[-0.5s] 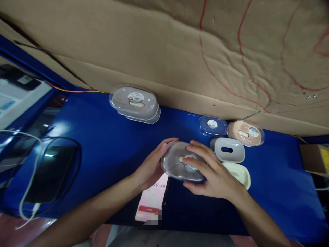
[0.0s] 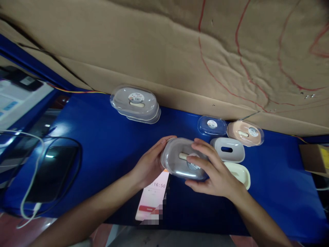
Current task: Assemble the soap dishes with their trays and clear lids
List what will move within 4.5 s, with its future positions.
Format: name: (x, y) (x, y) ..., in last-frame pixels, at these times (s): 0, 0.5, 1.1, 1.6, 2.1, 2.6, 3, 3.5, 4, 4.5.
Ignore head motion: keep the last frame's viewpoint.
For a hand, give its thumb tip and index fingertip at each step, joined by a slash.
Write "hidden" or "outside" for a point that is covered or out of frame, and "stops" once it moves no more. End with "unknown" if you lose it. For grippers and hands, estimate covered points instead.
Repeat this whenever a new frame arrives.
gray slotted soap tray: (184, 159) (184, 159) (183, 158) (184, 159) (185, 159) (184, 158) (181, 153) (177, 128) (176, 122) (176, 122)
clear lid with sticker: (185, 158) (185, 158) (184, 158) (185, 158) (185, 158) (185, 157) (181, 152) (177, 125) (177, 119) (177, 119)
cream soap dish base: (184, 157) (184, 157) (183, 155) (183, 157) (184, 156) (184, 156) (180, 151) hidden hidden hidden
cream soap dish base: (238, 176) (238, 176) (238, 176) (238, 176) (238, 176) (238, 176) (238, 176) (238, 176) (238, 176) (208, 174)
left hand: (167, 140)/(175, 139) (167, 139)/(174, 139) (168, 138)/(174, 139) (167, 140)/(175, 139) (167, 140)/(176, 139) (167, 140)/(176, 139) (174, 150)/(174, 136) (166, 141)/(161, 124) (171, 148)/(169, 133) (180, 158)/(183, 151)
right hand: (187, 180)/(187, 160) (188, 180)/(188, 157) (184, 178)/(181, 162) (183, 181)/(183, 165) (185, 179)/(184, 160) (184, 177)/(183, 161) (184, 173)/(179, 156) (181, 139)/(177, 125) (208, 164)/(204, 157) (200, 193)/(195, 178)

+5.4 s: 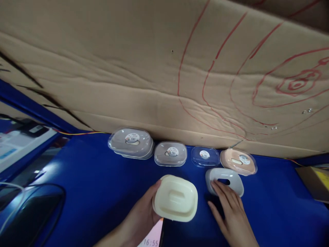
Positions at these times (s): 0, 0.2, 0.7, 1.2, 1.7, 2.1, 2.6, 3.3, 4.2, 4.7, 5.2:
gray slotted soap tray: (225, 182) (213, 194) (213, 195) (186, 219) (183, 218) (178, 209) (178, 205) (184, 219) (204, 179) (204, 173) (205, 166)
cream soap dish base: (175, 198) (175, 195) (175, 193) (169, 194) (182, 205) (179, 198) (178, 195) (184, 200) hidden hidden hidden
clear lid with sticker: (205, 156) (205, 156) (205, 156) (205, 156) (205, 156) (205, 158) (203, 175) (186, 207) (204, 174) (204, 169) (205, 163)
left hand: (162, 179)/(175, 181) (162, 177)/(174, 179) (162, 177)/(176, 177) (165, 194)/(187, 193) (172, 207)/(183, 195) (166, 193)/(177, 188) (164, 188)/(177, 183) (168, 204)/(187, 190) (172, 195)/(177, 183) (173, 199)/(176, 191) (175, 202)/(177, 198)
right hand: (212, 203)/(212, 184) (209, 208)/(207, 189) (208, 209)/(209, 197) (182, 233)/(180, 218) (181, 246)/(181, 217) (201, 179)/(204, 164) (200, 183)/(207, 168) (187, 227)/(195, 204) (212, 185)/(208, 169) (208, 185)/(205, 180) (224, 174)/(234, 160)

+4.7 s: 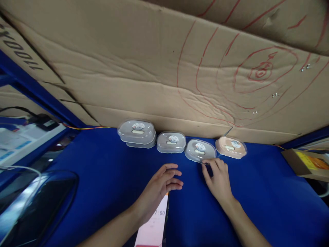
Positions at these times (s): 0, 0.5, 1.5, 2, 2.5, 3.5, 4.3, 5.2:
gray slotted soap tray: (200, 152) (200, 145) stops
clear lid with sticker: (200, 150) (200, 143) stops
peach slotted soap tray: (231, 148) (231, 148) (199, 181) (187, 187) (185, 181) (184, 181) (195, 177) (228, 173)
clear lid with sticker: (232, 145) (233, 146) (200, 180) (193, 187) (215, 169) (226, 153) stops
cream soap dish base: hidden hidden (203, 181) (190, 185) (186, 179) (185, 180) (179, 189) (191, 185)
left hand: (176, 170)/(177, 168) (177, 172)/(178, 173) (180, 176)/(181, 170) (181, 177)/(192, 176) (175, 168)/(186, 169) (177, 169)/(186, 171) (173, 165)/(187, 170) (181, 173)/(188, 173)
right hand: (204, 165)/(202, 162) (218, 156)/(226, 145) (197, 195)/(197, 165) (182, 218)/(198, 165) (206, 178)/(215, 153) (202, 180)/(201, 161) (199, 196)/(198, 165) (204, 209)/(201, 170)

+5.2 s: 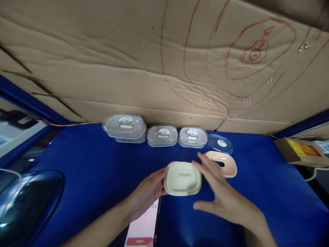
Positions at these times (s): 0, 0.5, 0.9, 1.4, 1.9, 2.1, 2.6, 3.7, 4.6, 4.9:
peach slotted soap tray: (223, 164) (223, 164) (223, 164) (223, 164) (223, 164) (223, 164) (217, 164) (173, 200) (172, 194) (172, 194)
clear lid with sticker: (220, 144) (220, 144) (220, 144) (220, 144) (220, 144) (220, 144) (220, 144) (220, 144) (218, 157) (214, 160)
cream soap dish base: (182, 178) (188, 185) (191, 190) (188, 191) (182, 189) (172, 203) (169, 189) (171, 195) (174, 190) (174, 189)
left hand: (171, 167)/(180, 167) (175, 173)/(180, 166) (172, 171)/(176, 163) (175, 174)/(179, 166) (166, 164)/(177, 160) (164, 165)/(184, 173) (158, 161)/(183, 171) (163, 164)/(188, 173) (160, 161)/(185, 169) (161, 161)/(184, 167)
right hand: (196, 200)/(193, 163) (196, 203)/(185, 176) (202, 208)/(187, 178) (190, 217)/(181, 174) (180, 211)/(178, 172) (168, 231)/(169, 188) (217, 174)/(219, 152) (183, 222)/(179, 190) (213, 161)/(220, 145) (209, 167)/(213, 149)

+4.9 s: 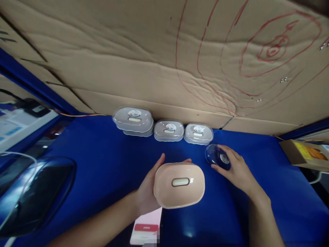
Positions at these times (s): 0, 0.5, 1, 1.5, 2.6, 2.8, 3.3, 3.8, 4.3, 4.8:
gray slotted soap tray: (169, 132) (169, 132) (169, 132) (169, 132) (169, 132) (169, 132) (169, 132) (169, 132) (170, 139) (170, 140)
clear lid with sticker: (169, 129) (169, 129) (169, 129) (169, 129) (169, 129) (169, 129) (169, 129) (169, 129) (170, 136) (171, 138)
peach slotted soap tray: (179, 185) (177, 187) (179, 189) (182, 187) (225, 144) (224, 143) (225, 137) stops
clear lid with sticker: (219, 157) (182, 189) (181, 190) (184, 187) (227, 142) (226, 141) (226, 135) stops
left hand: (168, 154)/(190, 162) (169, 156)/(190, 163) (170, 157)/(191, 164) (177, 158)/(187, 165) (171, 156)/(172, 163) (171, 156)/(173, 162) (170, 155)/(171, 155) (163, 148)/(160, 131) (165, 149)/(160, 136) (169, 152)/(162, 132)
right hand: (213, 164)/(218, 146) (179, 216)/(178, 183) (177, 221)/(178, 179) (186, 205)/(180, 177) (224, 150)/(225, 140) (226, 151)/(222, 142) (217, 151)/(214, 143) (191, 170)/(186, 169) (190, 171)/(186, 169) (190, 171)/(184, 166)

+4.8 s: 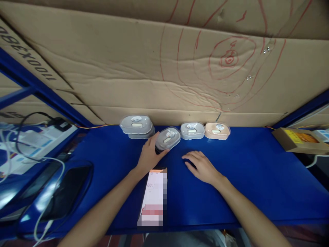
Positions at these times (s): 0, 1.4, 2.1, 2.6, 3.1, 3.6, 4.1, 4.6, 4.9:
gray slotted soap tray: (168, 139) (169, 146) (176, 154) (175, 155) (176, 153) (177, 156) (175, 154) (169, 146) (170, 145)
clear lid with sticker: (168, 137) (165, 133) (166, 133) (164, 130) stops
cream soap dish base: hidden (169, 146) (176, 154) (175, 155) (175, 152) (177, 156) (176, 157) (181, 159) (183, 159)
left hand: (168, 149)/(160, 133) (162, 142)/(152, 127) (163, 144)/(155, 128) (158, 142)/(157, 133) (173, 167)/(172, 141) (173, 169)/(173, 143) (170, 162)/(172, 138) (167, 155)/(167, 139) (167, 155)/(166, 139)
right hand: (186, 163)/(182, 159) (183, 168)/(177, 153) (184, 166)/(180, 158) (189, 166)/(178, 162) (185, 165)/(193, 142) (186, 168)/(190, 145) (185, 167)/(189, 144) (188, 168)/(190, 148) (197, 167)/(192, 146)

